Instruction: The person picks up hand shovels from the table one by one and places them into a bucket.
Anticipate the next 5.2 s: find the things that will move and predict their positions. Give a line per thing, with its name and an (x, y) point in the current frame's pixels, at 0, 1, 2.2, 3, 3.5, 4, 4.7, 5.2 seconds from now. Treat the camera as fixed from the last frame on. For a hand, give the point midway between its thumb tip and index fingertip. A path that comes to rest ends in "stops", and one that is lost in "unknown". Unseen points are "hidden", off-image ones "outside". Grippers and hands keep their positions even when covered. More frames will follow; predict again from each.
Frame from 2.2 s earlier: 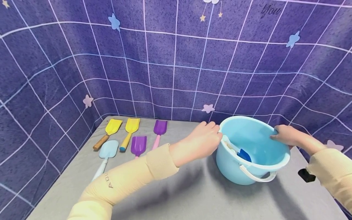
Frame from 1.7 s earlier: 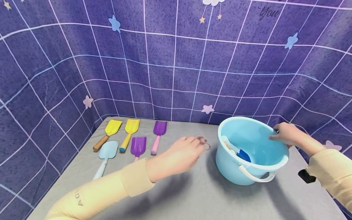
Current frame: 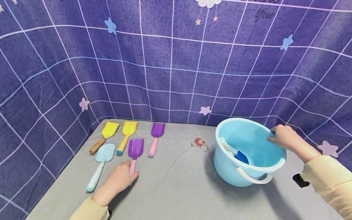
purple shovel with pink handle: (134, 157) (134, 157) (133, 143) (148, 122) (162, 113) (181, 107) (209, 110) (222, 121)
left hand: (130, 170) (126, 171) (123, 147) (135, 127) (149, 117) (168, 111) (192, 111) (205, 118)

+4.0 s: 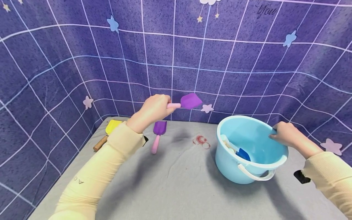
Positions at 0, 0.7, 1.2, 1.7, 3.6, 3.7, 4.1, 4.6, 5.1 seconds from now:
purple shovel with pink handle: (182, 105) (210, 108) (223, 118) (237, 134) hidden hidden hidden hidden (239, 153)
left hand: (170, 108) (193, 108) (207, 115) (223, 128) (243, 155) (243, 155) (243, 153) (243, 150) (225, 138)

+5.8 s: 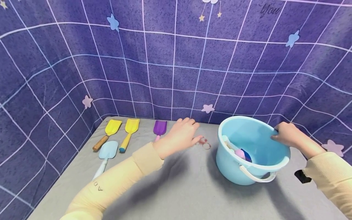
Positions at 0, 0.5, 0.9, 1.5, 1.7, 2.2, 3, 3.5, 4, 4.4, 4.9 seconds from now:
purple shovel with pink handle: (158, 134) (158, 134) (158, 134) (158, 134) (159, 134) (158, 134) (160, 134) (160, 133) (161, 130) (164, 126) (168, 118)
left hand: (196, 132) (177, 133) (167, 135) (156, 137) (154, 137) (154, 140) (154, 140) (150, 136) (150, 133) (150, 128) (155, 121)

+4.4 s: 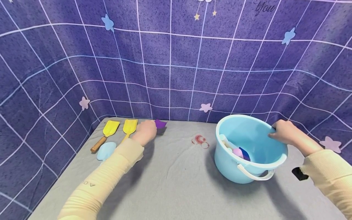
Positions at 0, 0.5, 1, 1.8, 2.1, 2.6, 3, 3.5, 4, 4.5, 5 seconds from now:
purple shovel with pink handle: (157, 126) (160, 118) (165, 111) (186, 103) (196, 98) (207, 102) (217, 109) (226, 119) (233, 126) (235, 133) (237, 138)
left hand: (148, 128) (153, 121) (159, 113) (172, 106) (179, 102) (194, 105) (205, 110) (214, 117) (223, 123) (227, 130) (232, 135)

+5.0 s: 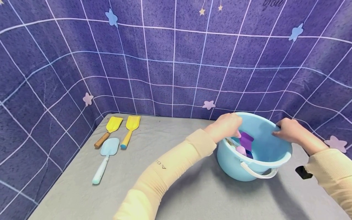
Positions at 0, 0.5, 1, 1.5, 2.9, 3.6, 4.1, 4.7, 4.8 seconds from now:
purple shovel with pink handle: (241, 136) (242, 141) (243, 143) (243, 143) (243, 148) stops
left hand: (235, 133) (237, 136) (238, 139) (238, 140) (221, 127) (201, 121) (180, 125) (156, 131) (152, 132)

